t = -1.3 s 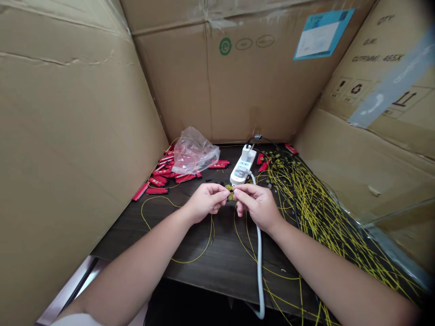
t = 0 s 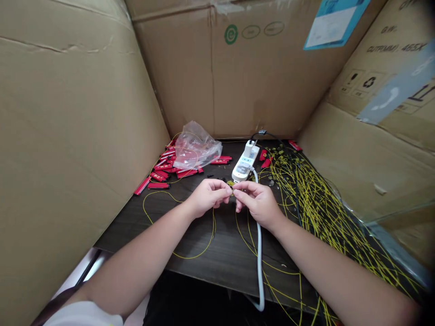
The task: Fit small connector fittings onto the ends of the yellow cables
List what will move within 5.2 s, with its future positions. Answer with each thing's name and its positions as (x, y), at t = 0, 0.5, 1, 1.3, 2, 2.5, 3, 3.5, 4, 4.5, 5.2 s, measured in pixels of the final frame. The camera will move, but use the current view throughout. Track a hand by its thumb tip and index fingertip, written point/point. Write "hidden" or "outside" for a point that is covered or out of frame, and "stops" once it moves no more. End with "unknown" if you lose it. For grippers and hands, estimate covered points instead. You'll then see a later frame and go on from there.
left hand: (235, 191)/(229, 196) (234, 191)/(229, 196) (234, 191)/(229, 195) (234, 190)/(229, 195) (231, 189)/(229, 193) (216, 174)/(214, 176) (217, 174)/(215, 176) (228, 187)/(226, 191) (233, 193)/(231, 198) (232, 192)/(229, 196) (234, 194)/(233, 197)
right hand: (233, 192)/(232, 190) (232, 193)/(233, 188) (232, 190)/(232, 192) (233, 190)/(233, 192) (232, 191)/(230, 189) (237, 185)/(237, 188) (232, 192)/(231, 192) stops

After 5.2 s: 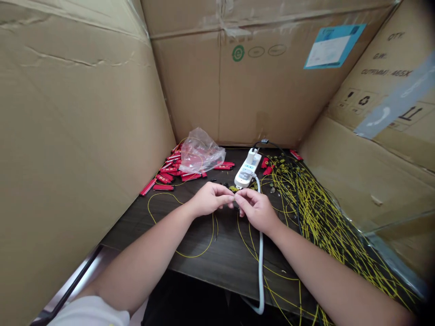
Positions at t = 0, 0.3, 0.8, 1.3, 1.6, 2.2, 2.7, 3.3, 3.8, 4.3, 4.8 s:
left hand: (238, 198)/(236, 201) (237, 200)/(236, 197) (237, 200)/(235, 202) (230, 191)/(228, 194) (221, 179)/(216, 184) (224, 181)/(219, 187) (233, 193)/(227, 198) (236, 198)/(231, 201) stops
right hand: (234, 196)/(234, 199) (234, 197)/(235, 202) (236, 199)/(238, 204) (234, 194)/(235, 194) (236, 192)/(235, 193) (236, 193)/(234, 195) (234, 197)/(234, 190) (236, 196)/(236, 198) (235, 200)/(235, 194) (236, 201)/(235, 197) (237, 199)/(235, 201)

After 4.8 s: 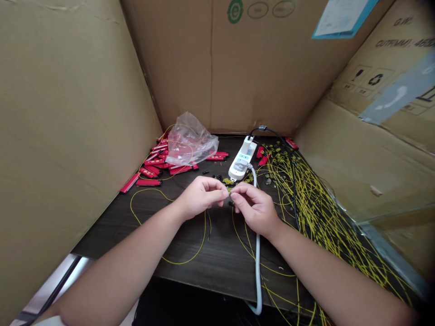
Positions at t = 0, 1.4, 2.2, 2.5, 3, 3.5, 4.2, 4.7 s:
right hand: (233, 196)/(230, 197) (234, 194)/(236, 206) (238, 191)/(233, 197) (232, 198)/(230, 195) (232, 195)/(233, 204) (236, 196)/(232, 187) (233, 195)/(232, 199) (236, 193)/(233, 199)

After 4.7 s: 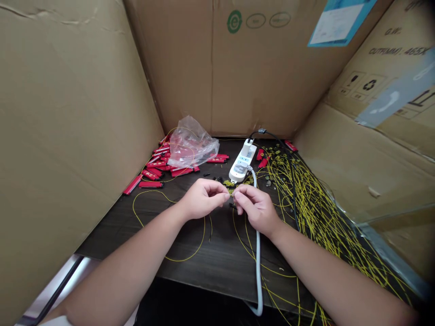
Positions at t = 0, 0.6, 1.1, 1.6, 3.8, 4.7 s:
thin yellow cable: (134, 210) (134, 210) (134, 211) (133, 210) (169, 196) (166, 177)
right hand: (236, 194)/(234, 200) (235, 196)/(233, 202) (234, 195)/(235, 203) (232, 197)/(233, 202) (319, 138)/(316, 139) (266, 60)/(269, 65)

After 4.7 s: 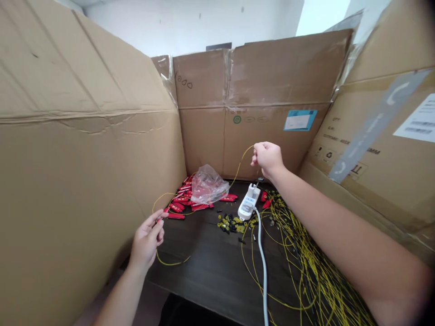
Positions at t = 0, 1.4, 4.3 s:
thin yellow cable: (197, 209) (192, 214) (188, 213)
left hand: (166, 220)/(163, 211) (185, 233)/(182, 221) (239, 218)/(241, 225)
right hand: (256, 146)/(258, 149) (260, 179)/(262, 185) (295, 172)/(295, 173)

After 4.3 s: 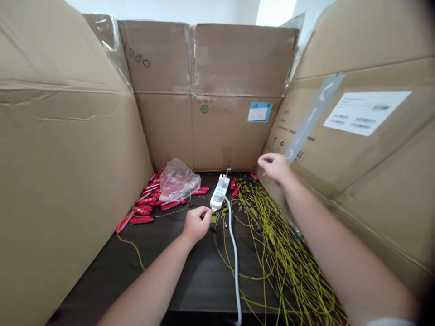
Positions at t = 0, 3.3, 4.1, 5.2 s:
thin yellow cable: (238, 186) (198, 284) (179, 300) (190, 281)
left hand: (210, 212)/(212, 217) (185, 175)/(203, 184) (213, 210)/(214, 216) (213, 211)/(212, 216)
right hand: (257, 162)/(256, 162) (187, 140)/(188, 145) (212, 211)/(214, 211) (214, 210)/(212, 213)

